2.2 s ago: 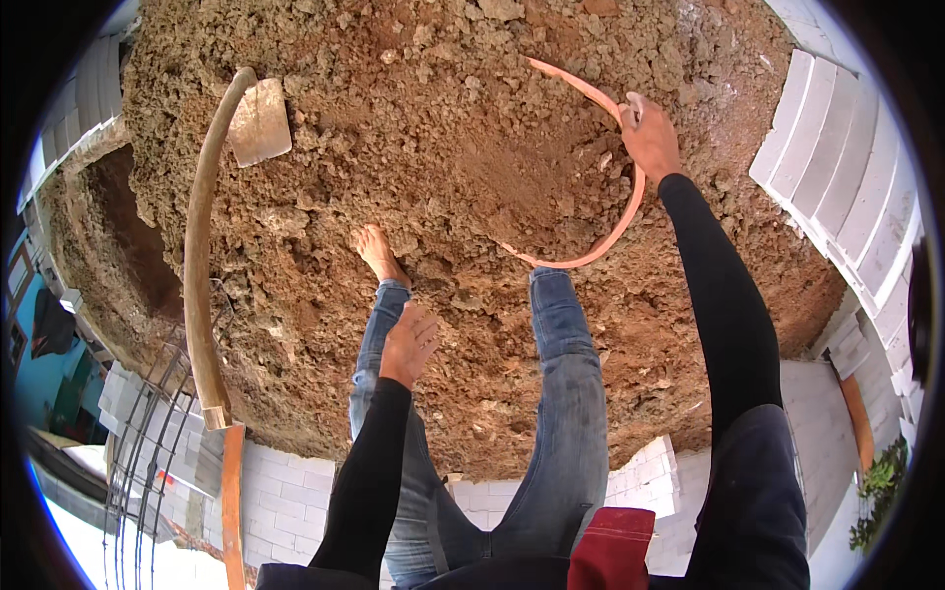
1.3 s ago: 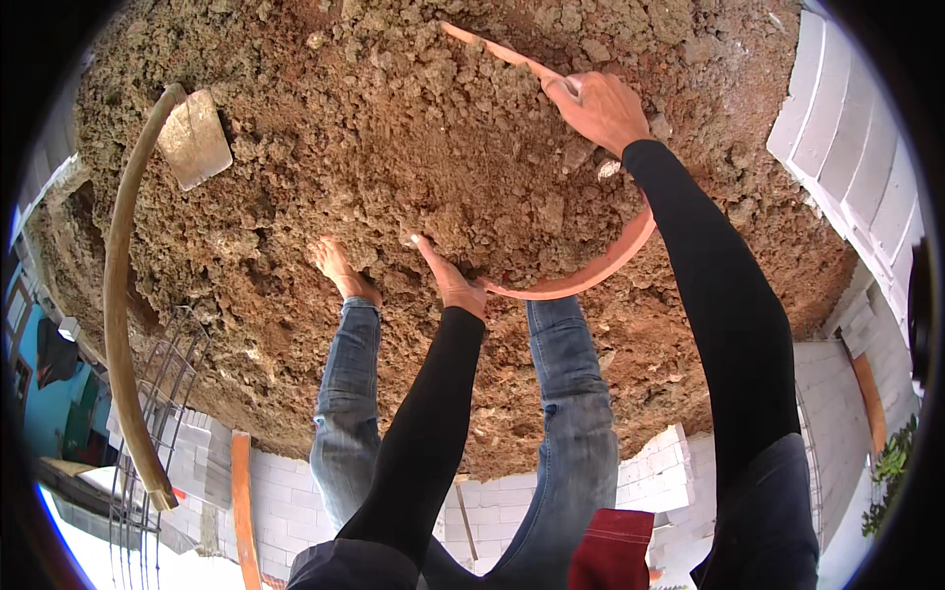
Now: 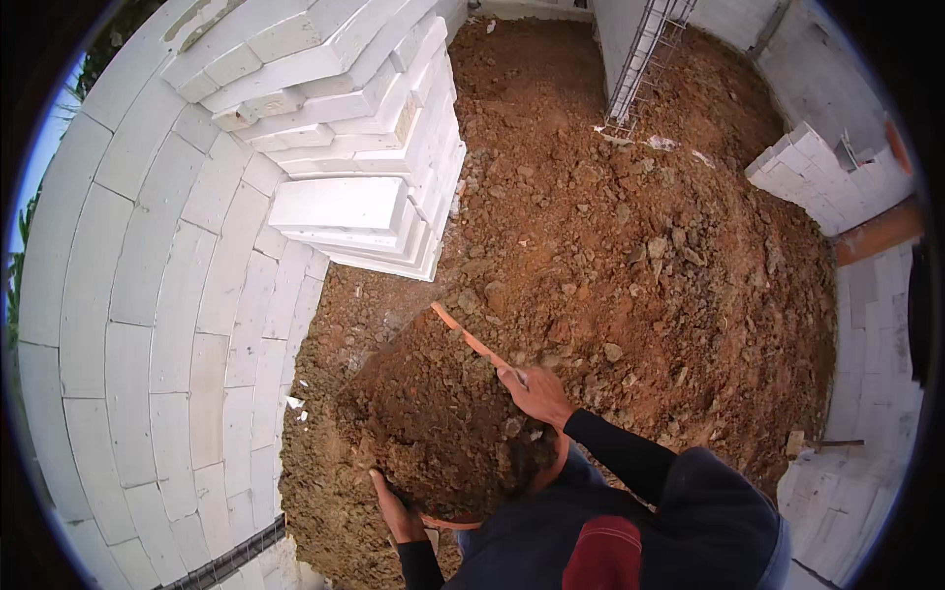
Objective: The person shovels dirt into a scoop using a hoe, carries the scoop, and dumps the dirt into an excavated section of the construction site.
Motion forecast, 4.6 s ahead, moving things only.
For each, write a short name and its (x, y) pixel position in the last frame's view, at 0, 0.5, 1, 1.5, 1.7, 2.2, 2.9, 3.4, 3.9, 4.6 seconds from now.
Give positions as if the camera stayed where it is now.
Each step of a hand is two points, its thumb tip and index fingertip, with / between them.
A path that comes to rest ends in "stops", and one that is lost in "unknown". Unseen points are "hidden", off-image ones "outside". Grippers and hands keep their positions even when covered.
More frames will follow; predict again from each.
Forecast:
orange plastic scoop: (450, 425) (546, 282) (573, 171) (578, 91) (579, 76) (561, 40) (549, 10) (536, 14) (479, 26) outside
left hand: (376, 472)/(388, 467) (457, 284)/(471, 292) (504, 150)/(493, 184) (512, 89)/(513, 106) (525, 66)/(521, 94) (522, 23)/(511, 52) outside/(509, 21) (500, 15)/(505, 38) (488, 69)/(498, 72) (491, 19)/(493, 16)
right hand: (502, 375)/(526, 397) (624, 267)/(626, 295) (637, 171)/(641, 190) (629, 78)/(638, 97) (623, 64)/(633, 81) (601, 37)/(609, 51) (577, 6)/(587, 12) outside/(567, 3) outside outside

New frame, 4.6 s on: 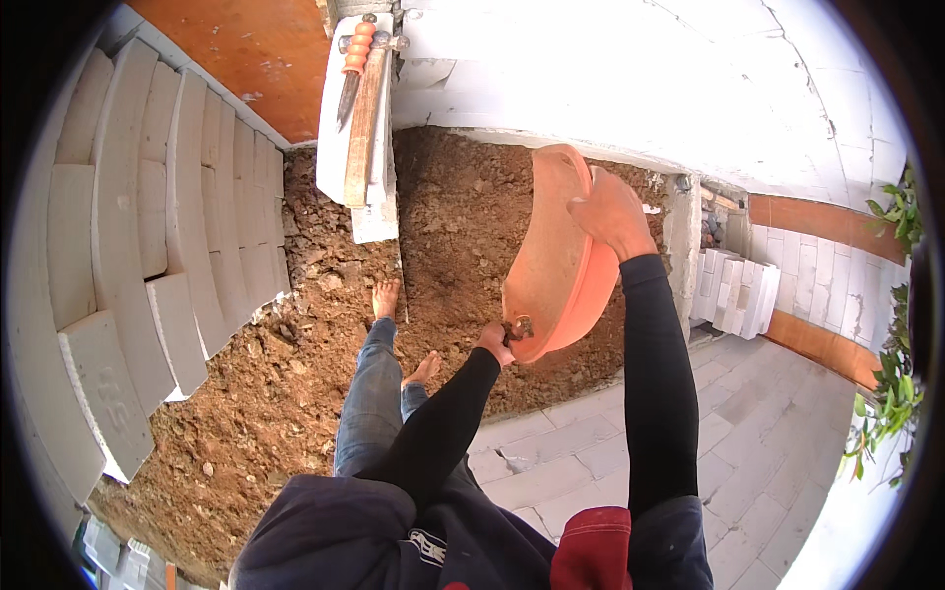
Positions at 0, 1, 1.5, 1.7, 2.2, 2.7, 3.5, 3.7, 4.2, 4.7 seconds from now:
orange plastic scoop: (561, 258) (524, 397) (513, 337) (492, 320) (329, 306) (282, 451) (351, 493) (301, 496) (164, 424) (146, 346)
left hand: (504, 316)/(508, 322) (306, 475)/(311, 478) (336, 475)/(336, 471) (344, 487)/(339, 482) (288, 495)/(301, 472) (330, 536)/(326, 525) (342, 540)/(341, 528) (293, 545)/(299, 531) (168, 523)/(177, 513) (290, 540)/(292, 537)
right hand: (585, 202)/(594, 182) (571, 435)/(564, 437) (539, 368)/(536, 374) (505, 360)/(504, 367) (353, 376)/(360, 380) (273, 483)/(269, 443) (272, 370)/(288, 360) (210, 426)/(222, 410) (151, 483)/(160, 478) (114, 418)/(127, 411)

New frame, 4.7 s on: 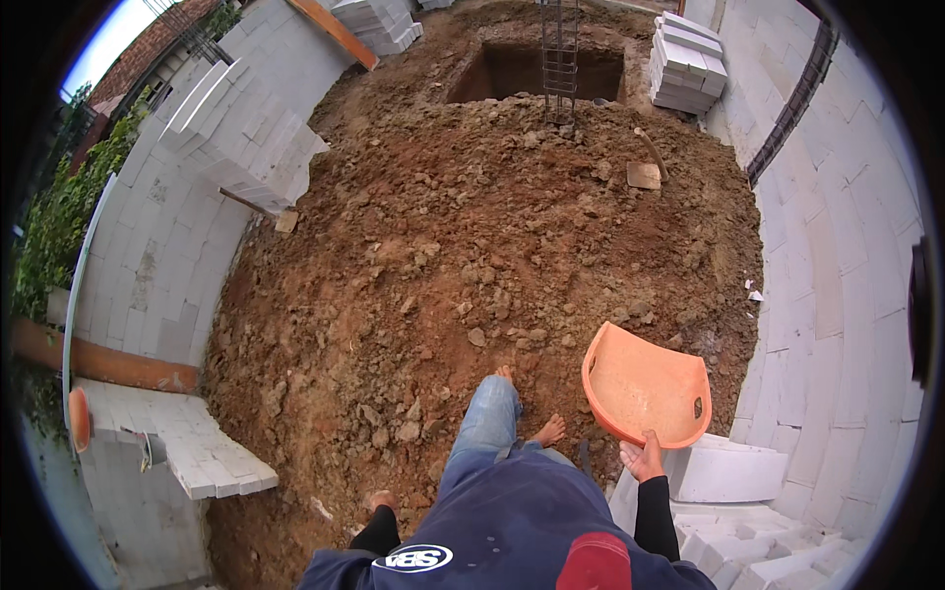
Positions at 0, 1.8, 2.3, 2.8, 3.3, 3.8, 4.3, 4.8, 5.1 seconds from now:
orange plastic scoop: (645, 388) (626, 335) (630, 289) (641, 269) stops
wooden-handled hoe: (651, 152) (651, 152) (657, 152) (656, 158) (660, 171) (649, 175) (676, 151) (759, 49) (717, 181)
left hand: (395, 499)/(395, 495) (550, 128)/(540, 136) (645, 131)/(631, 133) (642, 149)/(634, 155) (634, 166)/(624, 173) (654, 171)/(646, 186) (693, 160)/(688, 159) (765, 56)/(762, 57) (721, 188)/(717, 188)
right hand: (646, 431)/(634, 436) (651, 285)/(634, 296) (654, 234)/(636, 251) (616, 160)/(604, 177) (647, 162)/(634, 180) (622, 181)/(620, 196) (634, 217)/(649, 218) (753, 99)/(753, 101) (698, 191)/(704, 197)

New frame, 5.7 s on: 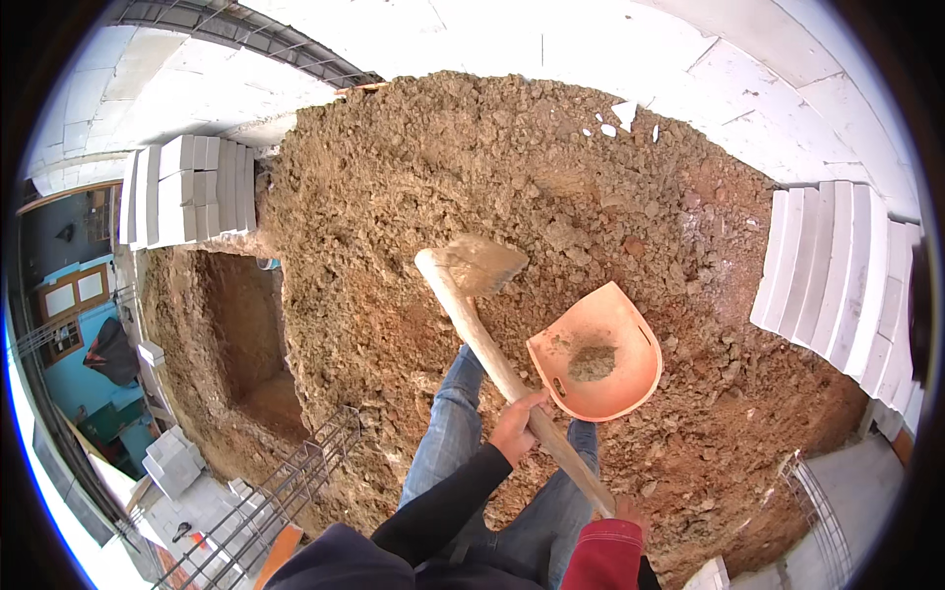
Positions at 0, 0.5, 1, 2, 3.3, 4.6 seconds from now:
wooden-handled hoe: (498, 366) (106, 215) (522, 295) (150, 172) (251, 158) (213, 312)
left hand: (553, 391)/(548, 397) (146, 168)/(156, 182) (554, 294)/(550, 303) (227, 133)/(224, 145) (255, 119)/(256, 134) (244, 286)/(244, 295)
right hand: (610, 520)/(618, 503) (296, 197)/(299, 194) (589, 451)/(607, 436) (341, 169)/(342, 164) (413, 240)/(418, 224) (409, 340)/(411, 329)

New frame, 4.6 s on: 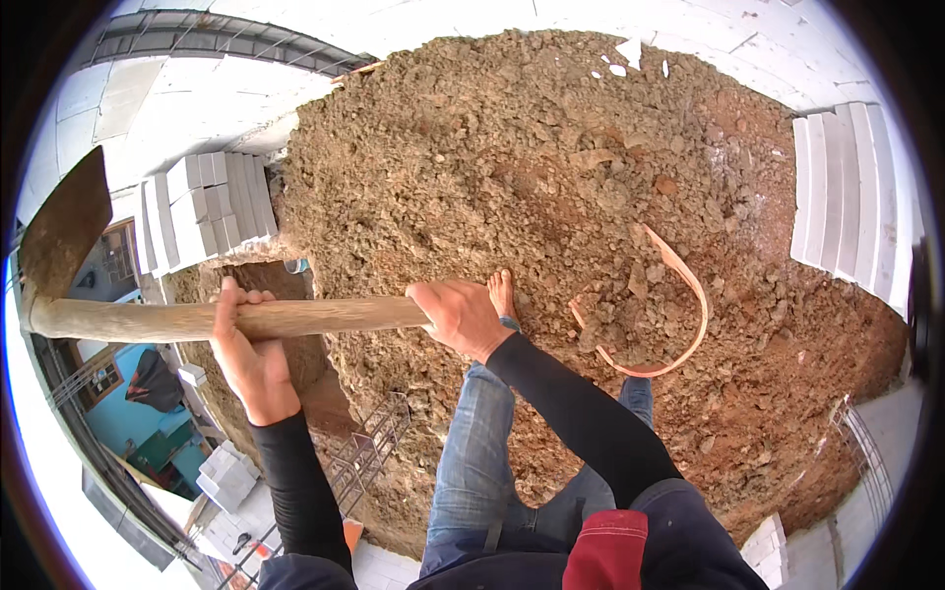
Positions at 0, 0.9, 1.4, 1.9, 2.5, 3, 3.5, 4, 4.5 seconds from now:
wooden-handled hoe: (207, 320) (425, 240) (615, 366) (383, 280) (501, 250) (629, 380) (423, 335) (485, 306) (662, 404)
left hand: (232, 284)/(235, 295) (433, 225)/(431, 228) (644, 377)/(637, 379) (436, 281)/(433, 292) (510, 237)/(509, 237) (662, 389)/(656, 394) (470, 330)/(466, 339) (490, 290)/(489, 292) (678, 396)/(673, 400)
right hand: (424, 312)/(423, 298) (500, 340)/(511, 325) (687, 480)/(699, 464) (538, 376)/(546, 353) (573, 354)/(585, 344) (712, 482)/(723, 468) (575, 416)/(578, 400) (572, 388)/(581, 373) (754, 479)/(759, 468)

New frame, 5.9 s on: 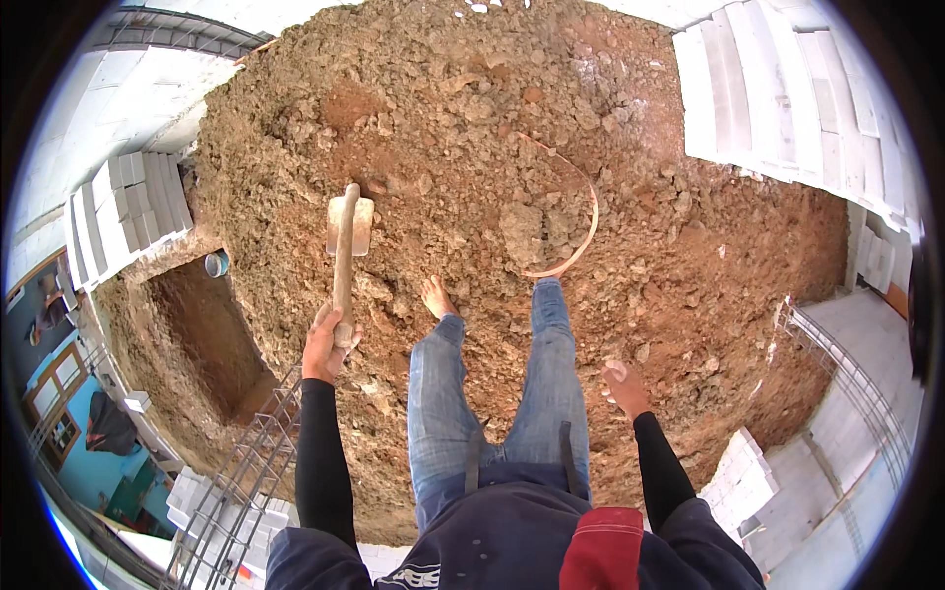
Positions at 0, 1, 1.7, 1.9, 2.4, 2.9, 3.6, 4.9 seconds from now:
orange plastic scoop: (537, 209) (547, 213) (532, 224) (532, 222) (497, 242) (456, 302) (705, 303) (815, 308)
wooden-handled hoe: (344, 258) (451, 134) (451, 134) (451, 134) (451, 134) (451, 134) (451, 134) hidden
left hand: (336, 309)/(334, 302) (490, 278)/(500, 294) (475, 269)/(477, 288) (477, 257)/(473, 270) (439, 249)/(438, 265) (349, 324)/(372, 318) (767, 278)/(741, 270) (855, 277)/(846, 281)
right hand: (606, 369)/(610, 366) (585, 172)/(590, 169) (548, 159)/(566, 172) (547, 157)/(570, 171) (547, 201)/(559, 224) (569, 289)/(563, 325) (766, 406)/(741, 422) (836, 377)/(823, 383)

